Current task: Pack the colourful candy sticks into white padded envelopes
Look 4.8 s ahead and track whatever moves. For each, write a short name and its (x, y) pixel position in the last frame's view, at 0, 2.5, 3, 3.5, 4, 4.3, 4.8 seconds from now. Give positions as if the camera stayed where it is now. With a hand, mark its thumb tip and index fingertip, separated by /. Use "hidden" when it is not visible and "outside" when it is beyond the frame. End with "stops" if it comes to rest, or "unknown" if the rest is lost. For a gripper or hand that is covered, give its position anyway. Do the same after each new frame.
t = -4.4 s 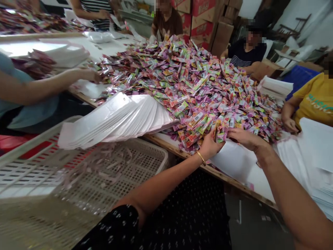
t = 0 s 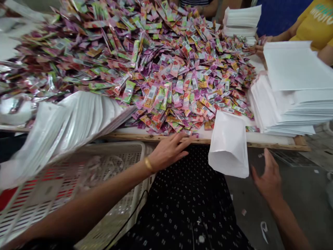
white padded envelope: hidden hidden (222, 78) (234, 103) (246, 131) stops
left hand: (189, 150)/(192, 143) (107, 73)/(108, 84) (183, 119)/(182, 108) (189, 117)/(190, 108) (190, 113)/(189, 112) (180, 109)/(173, 109) (184, 87)/(183, 89)

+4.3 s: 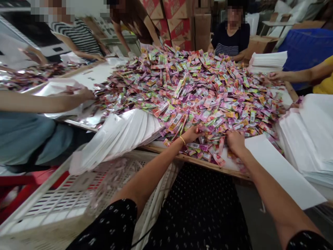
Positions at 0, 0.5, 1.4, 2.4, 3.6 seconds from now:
bunch of colourful candy sticks: hidden (207, 121) (202, 114) (197, 134) (192, 139)
left hand: (207, 134)/(201, 133) (216, 117)/(214, 118) (204, 109)/(205, 113) (201, 130)/(201, 134) (196, 134)/(197, 138)
right hand: (228, 134)/(226, 133) (216, 121)/(216, 120) (221, 133)/(222, 131) (216, 137)/(220, 137) (227, 149)/(228, 146)

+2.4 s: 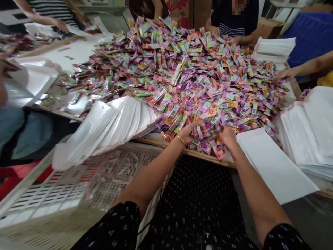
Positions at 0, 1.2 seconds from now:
bunch of colourful candy sticks: (197, 127) (192, 132)
right hand: (216, 130)/(220, 130) (227, 143)/(228, 140)

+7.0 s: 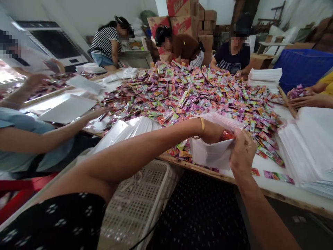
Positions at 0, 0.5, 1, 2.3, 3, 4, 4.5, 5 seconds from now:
white padded envelope: (213, 144) (239, 142) hidden (244, 125) (238, 129) stops
bunch of colourful candy sticks: hidden hidden hidden hidden hidden (202, 145) (221, 153) hidden
left hand: (222, 141)/(219, 143) (241, 143)/(238, 148) (212, 166)/(215, 161) (214, 156)/(214, 154) (210, 147)/(208, 148) (211, 147)/(209, 148) (227, 152)/(224, 151) unknown
right hand: (240, 130)/(240, 144) (257, 129)/(258, 143) unknown

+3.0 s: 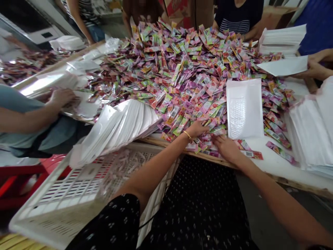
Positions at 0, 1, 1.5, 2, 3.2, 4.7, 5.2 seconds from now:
bunch of colourful candy sticks: hidden (200, 129) (221, 137) hidden (199, 130) (207, 110) (198, 122)
left hand: (210, 130)/(208, 131) (210, 130)/(208, 132) (228, 136)/(225, 135) unknown
right hand: (218, 144)/(214, 142) (238, 145)/(240, 146) (230, 138)/(228, 142) (215, 133)/(213, 123) unknown

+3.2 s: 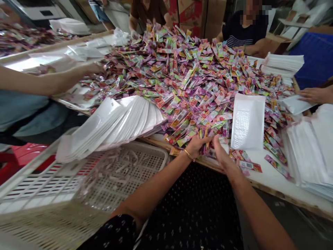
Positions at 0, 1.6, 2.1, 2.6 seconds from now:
bunch of colourful candy sticks: (205, 137) (216, 119) (205, 128) (208, 110)
left hand: (214, 138)/(211, 136) (218, 113)/(215, 114) (210, 123)/(214, 125) (218, 111)/(222, 117)

